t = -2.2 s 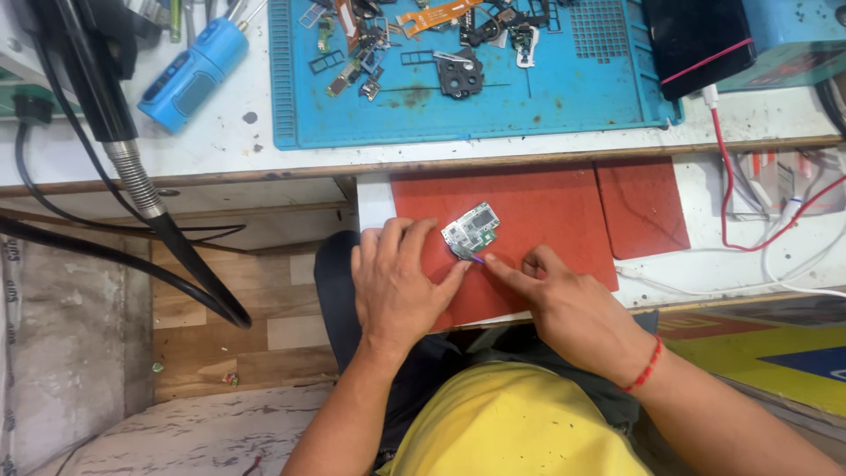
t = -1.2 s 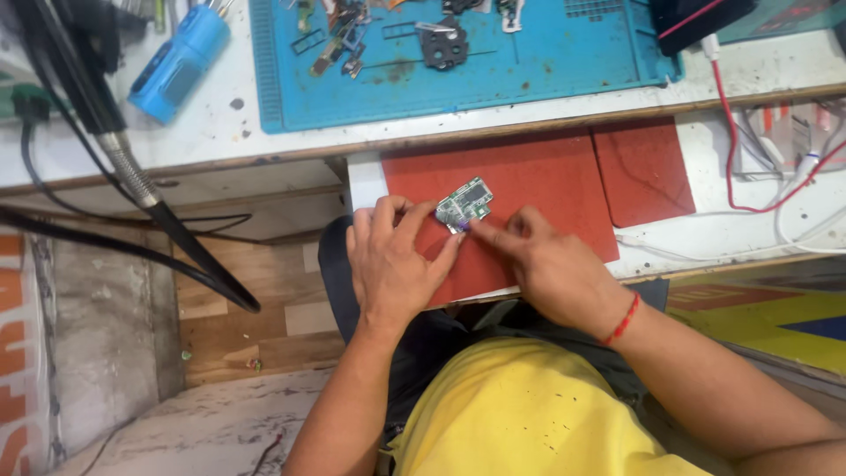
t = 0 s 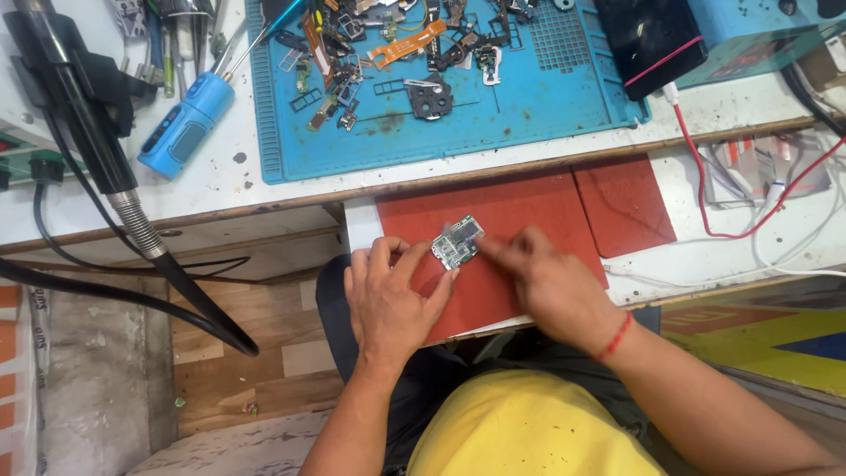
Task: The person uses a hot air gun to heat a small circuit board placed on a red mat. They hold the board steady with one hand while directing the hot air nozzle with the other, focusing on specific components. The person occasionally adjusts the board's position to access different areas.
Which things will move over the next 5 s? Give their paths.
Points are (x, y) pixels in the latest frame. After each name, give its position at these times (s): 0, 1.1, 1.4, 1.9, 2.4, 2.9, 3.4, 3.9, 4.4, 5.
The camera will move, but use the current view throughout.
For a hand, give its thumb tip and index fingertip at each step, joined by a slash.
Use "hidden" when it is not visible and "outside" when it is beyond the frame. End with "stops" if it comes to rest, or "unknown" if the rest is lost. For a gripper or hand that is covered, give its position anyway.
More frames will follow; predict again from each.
purple and teal toothbrush: (475, 242) (478, 243) (455, 230) (477, 253) (471, 268) (473, 261) (474, 258) (487, 230) (484, 237) (487, 239)
right hand: (518, 271)/(479, 237) (531, 281)/(492, 239) (507, 266)/(470, 230) (536, 288)/(489, 250) (534, 302)/(478, 270) (538, 296)/(485, 256) (529, 299)/(483, 257) (526, 269)/(500, 229) (538, 271)/(494, 240) (538, 276)/(494, 244)

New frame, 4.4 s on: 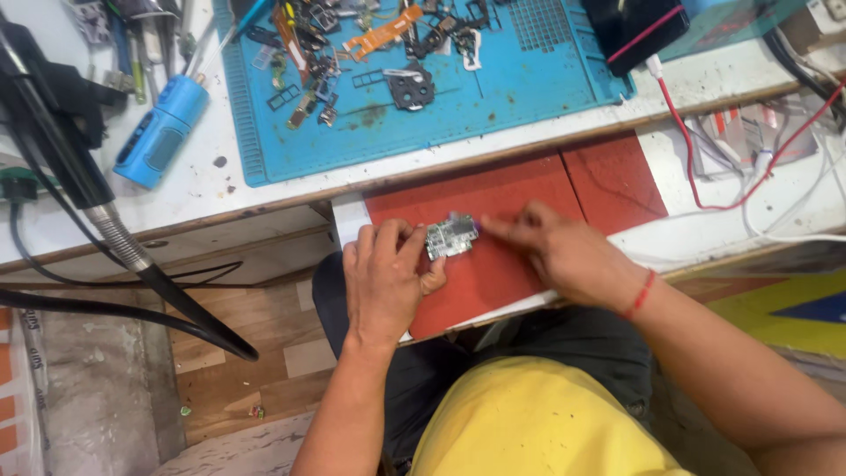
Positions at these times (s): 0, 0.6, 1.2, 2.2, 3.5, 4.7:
purple and teal toothbrush: (472, 221) (476, 223) (462, 254) (473, 234) (483, 220) (472, 218)
left hand: (439, 263)/(425, 230) (447, 268)/(427, 233) (463, 274)/(426, 249) stops
right hand: (529, 251)/(483, 223) (529, 256)/(483, 227) (522, 283)/(470, 250) (527, 267)/(480, 234) (534, 256)/(492, 215) (526, 252)/(484, 215)

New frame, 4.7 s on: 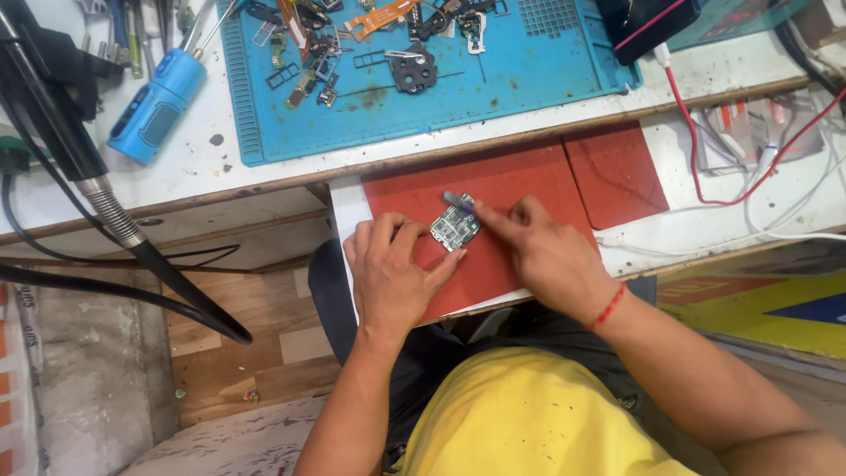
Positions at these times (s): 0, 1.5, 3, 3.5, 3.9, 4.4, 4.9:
purple and teal toothbrush: (468, 206) (471, 243) (465, 233) (463, 241) (475, 208) (477, 221) (470, 238)
right hand: (520, 243)/(480, 204) (527, 274)/(477, 241) (513, 265)/(473, 236) (512, 271)/(474, 245) (520, 242)/(485, 206) (532, 258)/(490, 223) (519, 274)/(480, 237)

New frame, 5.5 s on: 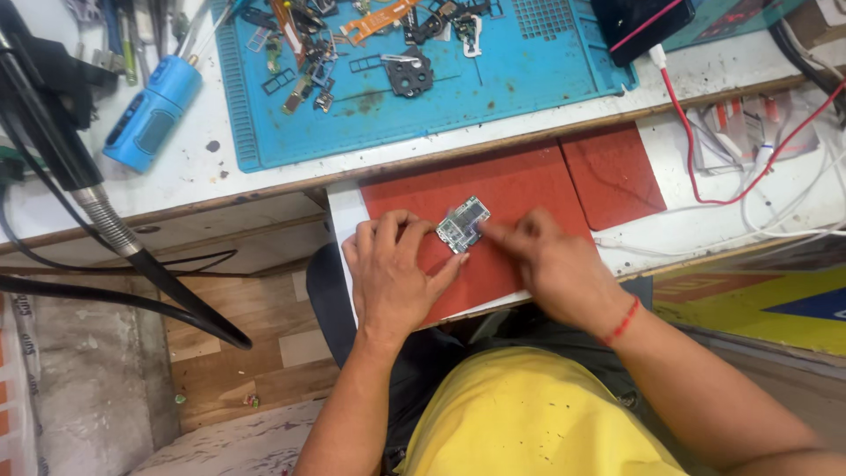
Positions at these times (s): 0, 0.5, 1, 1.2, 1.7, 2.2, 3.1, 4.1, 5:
purple and teal toothbrush: (475, 226) (479, 213) (489, 212) (480, 231) (493, 219) (489, 210) (483, 215) (452, 237) (465, 238)
right hand: (524, 257)/(484, 223) (526, 245)/(492, 212) (531, 244)/(501, 207) (530, 264)/(490, 230) (542, 249)/(505, 212) (529, 252)/(494, 216) (534, 246)/(495, 209) (511, 268)/(466, 232) (514, 279)/(476, 240)

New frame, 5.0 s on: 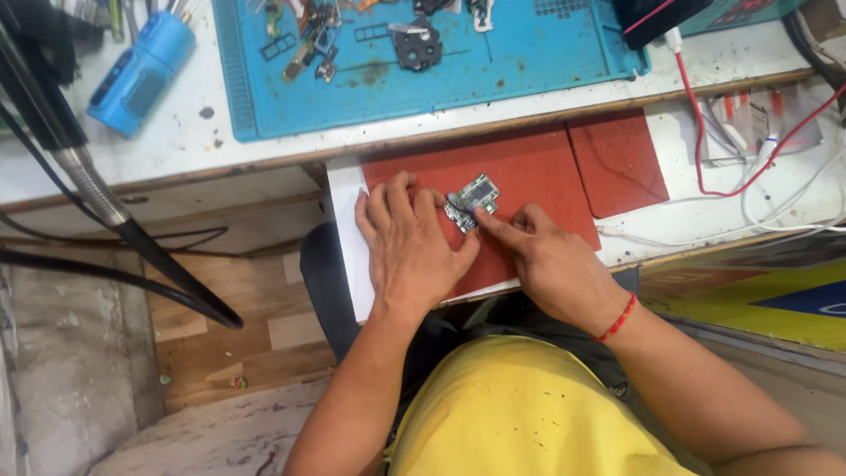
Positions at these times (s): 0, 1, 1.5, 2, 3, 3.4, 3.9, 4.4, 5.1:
small green circuit board: (471, 202) (484, 207) (534, 217) (534, 217) (534, 217) (534, 217) (523, 204) (518, 209) (492, 218)
purple and teal toothbrush: (469, 210) (497, 206) (601, 209) (590, 173) stops
black hot air gun with hose: (33, 93) (33, 93) (105, 53) (452, 259) (410, 267) (378, 219) (389, 230) (395, 233) (393, 241)
left hand: (473, 236)/(436, 202) (475, 242)/(440, 218) (156, 130)/(110, 127) (403, 273)/(379, 236) (446, 233)/(463, 231) (417, 190)/(433, 194) (418, 199)/(434, 195) (427, 199)/(440, 193) (428, 201)/(434, 194)
right hand: (517, 254)/(480, 213) (549, 246)/(514, 203) (600, 251)/(615, 213) (513, 261)/(525, 196) (597, 155)/(487, 167) (515, 206)/(483, 169) (502, 209)/(481, 179) stops

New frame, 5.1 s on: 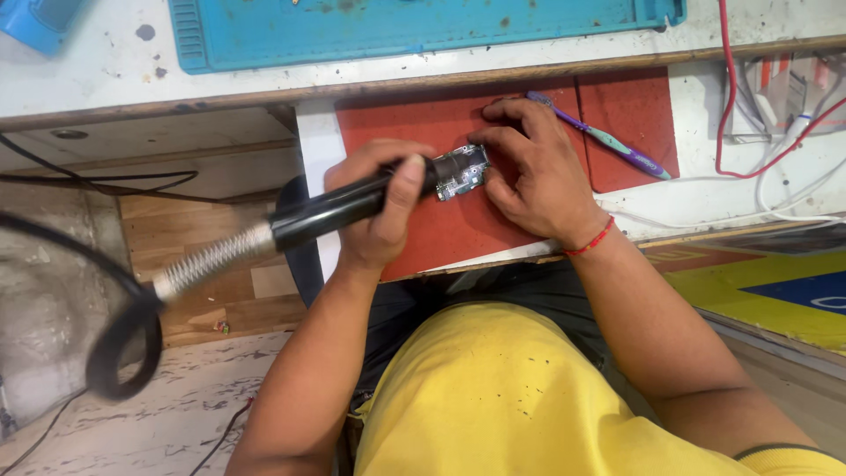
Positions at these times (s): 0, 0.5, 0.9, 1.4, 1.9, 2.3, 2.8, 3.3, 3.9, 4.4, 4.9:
small green circuit board: (460, 172) (458, 173) (456, 151) (443, 146) (446, 146) (450, 129) (446, 138) (449, 129) (465, 117) (498, 112) (420, 4)
black hot air gun with hose: (360, 200) (346, 195) (345, 241) (350, 221) (349, 216) (358, 221) (359, 225) (356, 221) (356, 215) (347, 210) (345, 199)
left hand: (407, 156)/(417, 149) (406, 153)/(418, 154) (392, 191)/(401, 177) (399, 178)/(403, 159) (407, 180)/(405, 159) (407, 183)/(404, 161) (414, 184)/(403, 159) (409, 180)/(401, 164) (404, 175)/(404, 167) (400, 167)/(388, 157) (394, 165)/(382, 154)
right hand: (494, 172)/(480, 137) (491, 172)/(480, 138) (492, 168)/(476, 135) (487, 172)/(469, 141) (485, 172)/(471, 136) (488, 161)/(480, 126) (490, 163)/(479, 128) (490, 158)/(482, 123) (482, 180)/(468, 130) (481, 175)/(457, 126) (477, 154)/(451, 115)

